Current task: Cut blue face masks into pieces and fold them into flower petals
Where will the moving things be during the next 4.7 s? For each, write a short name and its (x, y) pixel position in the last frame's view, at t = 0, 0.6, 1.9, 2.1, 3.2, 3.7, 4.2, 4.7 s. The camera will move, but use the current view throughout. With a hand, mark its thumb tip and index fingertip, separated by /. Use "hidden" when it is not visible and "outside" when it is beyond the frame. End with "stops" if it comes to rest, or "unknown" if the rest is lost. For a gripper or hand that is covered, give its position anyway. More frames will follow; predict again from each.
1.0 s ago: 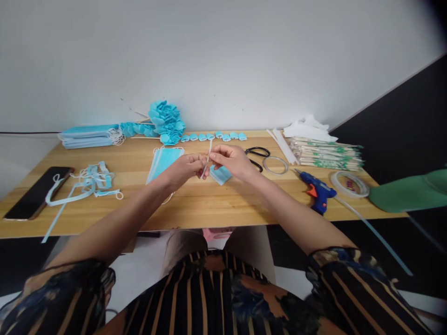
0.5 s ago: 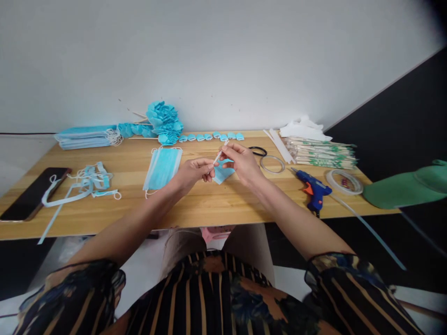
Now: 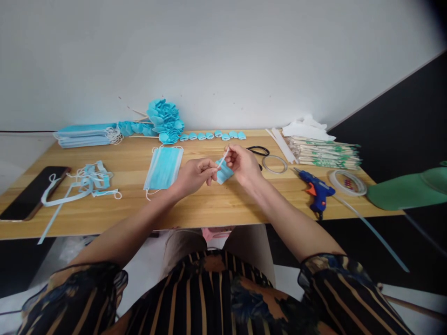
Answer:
thin white strip: (223, 157) (273, 133) hidden hidden hidden hidden hidden hidden
blue face masks with white ear loops: (163, 168) (163, 168) (163, 168) (165, 169) (181, 168) (172, 177) (172, 168) (168, 172)
left hand: (221, 171)/(216, 173) (222, 162)/(218, 165) (159, 168)/(161, 169) (165, 173)/(167, 172) (179, 177)/(180, 180) (165, 161)/(170, 162) (169, 159)/(173, 162) (168, 158)/(173, 160)
right hand: (226, 141)/(227, 150) (267, 122)/(267, 124) (186, 169)/(178, 171) (182, 167)/(177, 169) (194, 167)/(190, 167) (190, 173)/(191, 177) (198, 159)/(195, 161) (192, 166)/(185, 167)

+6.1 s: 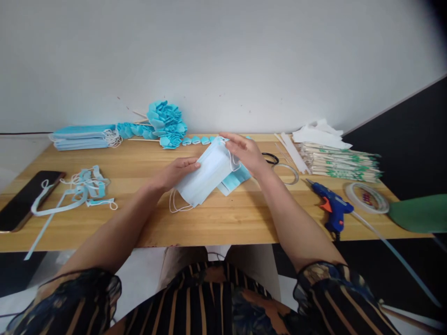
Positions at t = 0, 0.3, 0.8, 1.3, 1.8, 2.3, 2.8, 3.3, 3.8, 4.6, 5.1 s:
blue face masks with white ear loops: (207, 173) (207, 177) (205, 180) (205, 180) (205, 179) (205, 180) (186, 146) (185, 155) (187, 155) (177, 147) (182, 151)
black scissors: (267, 159) (267, 159) (267, 159) (267, 159) (267, 159) (267, 159) (267, 159) (267, 159) (250, 162) (206, 170) (207, 170)
left hand: (203, 165)/(204, 171) (206, 170)/(209, 167) (206, 167)/(201, 162) (206, 166)/(206, 156) (206, 164)/(206, 163) (206, 166)/(199, 172) (219, 174)/(220, 170) (197, 156)/(200, 156) (197, 154)/(197, 154) (190, 148)/(186, 152) (193, 151)/(191, 157)
right hand: (223, 143)/(216, 137) (219, 152)/(215, 142) (216, 152)/(214, 140) (216, 152)/(218, 140) (216, 155)/(212, 141) (214, 157)/(214, 154) (220, 148)/(220, 151) (237, 146)/(231, 142) (254, 166)/(253, 156) (201, 167)/(202, 165) (204, 166)/(201, 165)

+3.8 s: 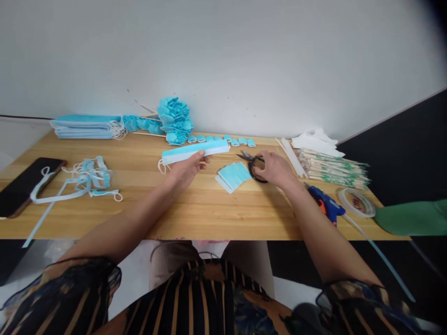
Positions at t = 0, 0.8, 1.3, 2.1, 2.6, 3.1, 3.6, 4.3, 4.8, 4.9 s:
blue face masks with white ear loops: (196, 151) (188, 142) (191, 147) (197, 149) (213, 140) (220, 147) (221, 147) (216, 155) (206, 159) (204, 158)
black scissors: (254, 163) (217, 165) (217, 165) (222, 165) (227, 162) (231, 160) (230, 161) (231, 161) (229, 162) (227, 162)
left hand: (206, 150)/(205, 151) (201, 145)/(196, 148) (203, 147)/(200, 154) (207, 149)/(212, 162) (211, 158)/(210, 139) (211, 166)/(218, 154) (216, 172)/(221, 157) (210, 163)/(211, 148) (201, 151)/(204, 153) (198, 148)/(200, 151)
right hand: (256, 167)/(256, 158) (213, 163)/(210, 162) (215, 162)/(208, 162) (218, 161)/(210, 160) (224, 157)/(214, 154) (228, 155)/(221, 164) (226, 155)/(224, 171) (226, 155)/(216, 158) (224, 155)/(209, 156) (222, 154)/(209, 155)

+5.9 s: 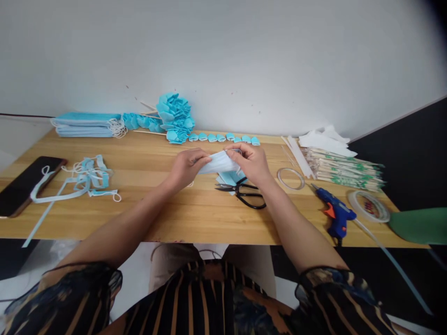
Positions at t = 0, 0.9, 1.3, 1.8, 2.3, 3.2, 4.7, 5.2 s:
blue face masks with white ear loops: (217, 163) (218, 165) (217, 164) (217, 163) (219, 163) (216, 164) (216, 172) (216, 176)
right hand: (226, 152)/(222, 152) (226, 156)/(223, 151) (227, 155)/(223, 152) (227, 156)/(224, 151) (228, 150)/(227, 154) (224, 157)/(224, 157) (224, 157)/(224, 161) (223, 159)/(222, 163)

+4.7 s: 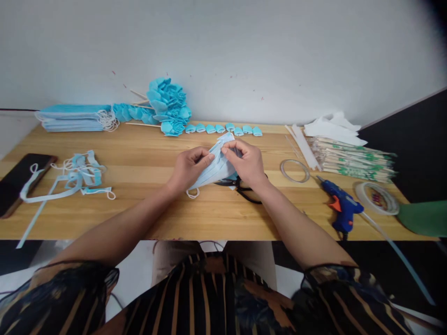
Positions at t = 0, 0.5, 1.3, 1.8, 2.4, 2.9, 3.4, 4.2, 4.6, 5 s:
blue face masks with white ear loops: (214, 167) (214, 170) (212, 170) (212, 171) (212, 171) (210, 176) (210, 186) (212, 184) (214, 164) (212, 161)
black scissors: (242, 187) (242, 187) (242, 187) (242, 187) (242, 187) (242, 187) (242, 187) (242, 187) (242, 187) (248, 195)
left hand: (215, 156)/(209, 164) (215, 157)/(207, 167) (217, 157)/(214, 162) (214, 157)/(213, 163) (213, 157)/(212, 163) (218, 159)/(215, 165) (215, 156)/(209, 165) (215, 158)/(213, 162) (206, 149)/(207, 151) (209, 152)/(208, 158)
right hand: (223, 150)/(223, 154) (221, 152)/(221, 156) (221, 150)/(220, 151) (225, 150)/(221, 150) (226, 148)/(225, 150) (223, 152)/(221, 155) (220, 155)/(222, 158) (222, 151)/(228, 159) (252, 182)/(249, 177) (256, 188)/(243, 175)

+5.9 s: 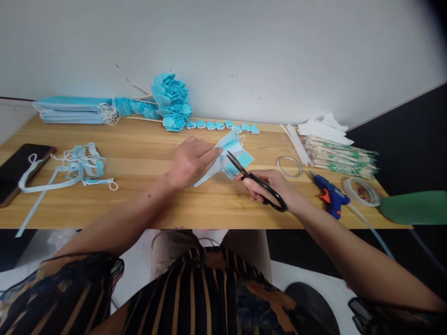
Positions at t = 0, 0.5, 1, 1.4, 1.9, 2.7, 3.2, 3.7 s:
blue face masks with white ear loops: (218, 156) (220, 158) (223, 160) (224, 161) (225, 166) (230, 160) (223, 153) (232, 162)
black scissors: (252, 179) (254, 180) (259, 183) (261, 185) (263, 186) (265, 189) (297, 180) (280, 176)
left hand: (219, 153)/(218, 156) (221, 155)/(222, 157) (222, 158)/(222, 160) (223, 158)/(224, 161) (222, 163)/(227, 163) (221, 162)/(228, 160) (219, 155)/(222, 154) (226, 164)/(225, 165)
right hand: (238, 184)/(241, 190) (239, 180)/(253, 194) (244, 184)/(259, 199) (254, 184)/(237, 192) (251, 185)/(242, 198) (253, 202)/(241, 194) (267, 184)/(258, 182) (247, 178)/(259, 194)

